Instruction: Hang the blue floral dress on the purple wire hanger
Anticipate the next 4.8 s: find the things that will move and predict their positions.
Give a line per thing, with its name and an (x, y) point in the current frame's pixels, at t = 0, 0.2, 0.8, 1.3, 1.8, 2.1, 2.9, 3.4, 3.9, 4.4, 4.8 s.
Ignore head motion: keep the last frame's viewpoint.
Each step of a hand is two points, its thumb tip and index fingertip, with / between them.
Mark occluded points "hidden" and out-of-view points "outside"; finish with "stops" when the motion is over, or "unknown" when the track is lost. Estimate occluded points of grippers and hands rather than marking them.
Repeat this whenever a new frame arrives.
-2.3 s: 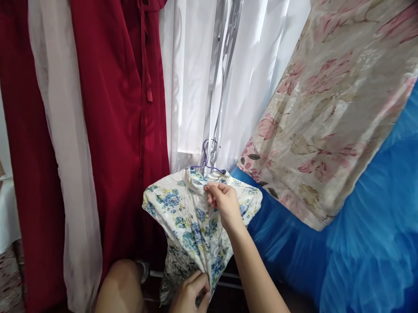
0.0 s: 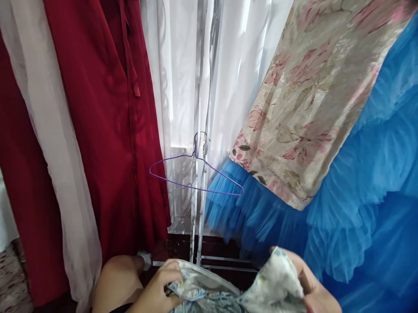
blue floral dress: (235, 292) (232, 265) (199, 246) (189, 226) (189, 236) (204, 220) (124, 278) (159, 264) (193, 224) (185, 234) (200, 243)
purple wire hanger: (197, 170) (197, 170) (197, 170) (197, 170) (193, 161) (194, 145) (146, 210) (197, 203) (199, 160) (199, 171) (205, 172)
left hand: (193, 300)/(180, 301) (179, 276)/(170, 279) (170, 237)/(168, 246) (143, 171)/(142, 170) (164, 161)/(162, 170) (166, 157)/(166, 161) (203, 197)/(193, 201) unknown
right hand: (294, 294)/(270, 251) (269, 220)/(267, 208) (219, 173)/(214, 172) (221, 173)/(218, 175) (237, 183)/(241, 190) (247, 149)/(242, 156) (206, 227)/(205, 187) (241, 231)/(247, 216) (242, 195)/(253, 183) (243, 206)/(246, 192) (263, 226)/(269, 219)

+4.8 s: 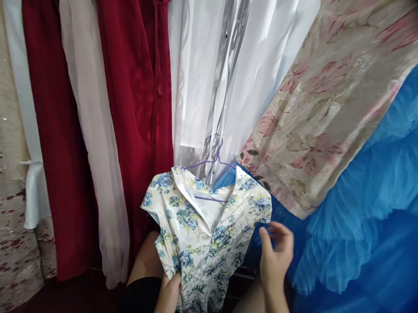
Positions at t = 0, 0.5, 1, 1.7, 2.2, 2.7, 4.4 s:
blue floral dress: (202, 235) (200, 229) (210, 225) (205, 220) (210, 227) (209, 221) (213, 275)
left hand: (185, 262)/(185, 251) (188, 259)/(183, 245) (212, 255)/(211, 246) (216, 259)/(216, 263) (219, 180)/(222, 181) (158, 173)/(159, 175) (180, 283)/(181, 276)
right hand: (264, 227)/(270, 221) (212, 231)/(213, 249) (210, 248)/(208, 265) (227, 170)/(224, 176) (221, 184)/(220, 190) (206, 207)/(209, 217) (235, 268)/(231, 249)

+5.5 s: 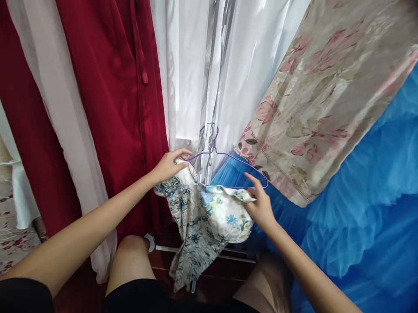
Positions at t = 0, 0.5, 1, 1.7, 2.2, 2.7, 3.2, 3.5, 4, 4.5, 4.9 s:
blue floral dress: (204, 219) (212, 219) (202, 221) (213, 239) (203, 229) (195, 221) (188, 214) (194, 216) (197, 220) (199, 217) (200, 218)
purple wire hanger: (216, 164) (210, 156) (208, 153) (204, 182) (203, 176) (203, 169) (202, 162) stops
left hand: (189, 163)/(192, 156) (178, 162)/(176, 162) (163, 171)/(167, 163) (185, 193)/(202, 172) unknown
right hand: (246, 199)/(245, 175) (258, 176)/(258, 180) (265, 176)/(250, 183) (267, 230)/(260, 245) unknown

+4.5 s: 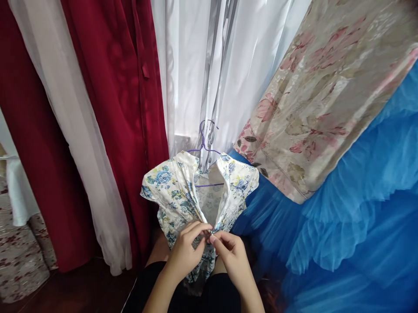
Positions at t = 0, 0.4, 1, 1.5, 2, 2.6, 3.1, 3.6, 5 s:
blue floral dress: (198, 213) (199, 214) (202, 211) (201, 214) (202, 211) (207, 205) (199, 257) (241, 248) (204, 212)
purple wire hanger: (203, 159) (203, 159) (203, 159) (203, 159) (203, 159) (203, 159) (203, 159) (203, 159) (201, 150)
left hand: (204, 235)/(213, 231) (208, 234)/(212, 236) (198, 187)/(202, 187) (210, 172)/(211, 175) (204, 177)/(215, 177) (159, 181)/(151, 180) (217, 204)/(221, 211) (204, 243)/(201, 243) (172, 148)/(166, 148)
right hand: (211, 236)/(212, 250) (210, 240)/(214, 240) (204, 246)/(208, 252) (215, 226)/(214, 238) (205, 182)/(207, 193) (204, 209)/(207, 218) (202, 243)/(198, 232) (265, 194)/(263, 195) unknown

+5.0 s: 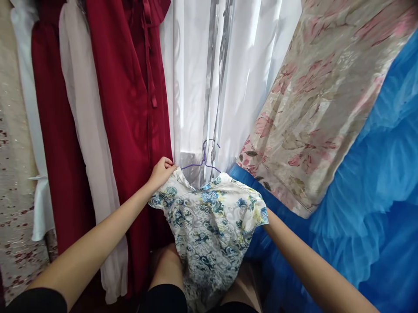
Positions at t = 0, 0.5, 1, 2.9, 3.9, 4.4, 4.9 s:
purple wire hanger: (204, 167) (205, 167) (191, 161) (215, 176) stops
left hand: (178, 165)/(173, 165) (183, 176)/(176, 181) (181, 169)/(173, 179) (191, 265)/(189, 251) (173, 263)/(164, 256) (215, 274)/(217, 283) (206, 221)/(208, 214)

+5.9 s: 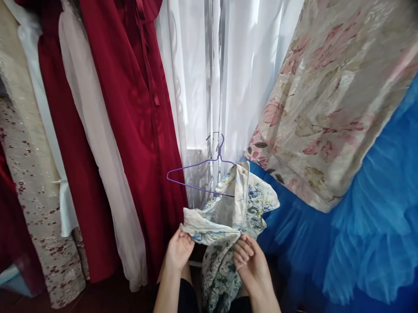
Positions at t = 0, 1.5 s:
blue floral dress: (225, 228) (239, 287)
right hand: (245, 235)/(245, 243) outside/(277, 274)

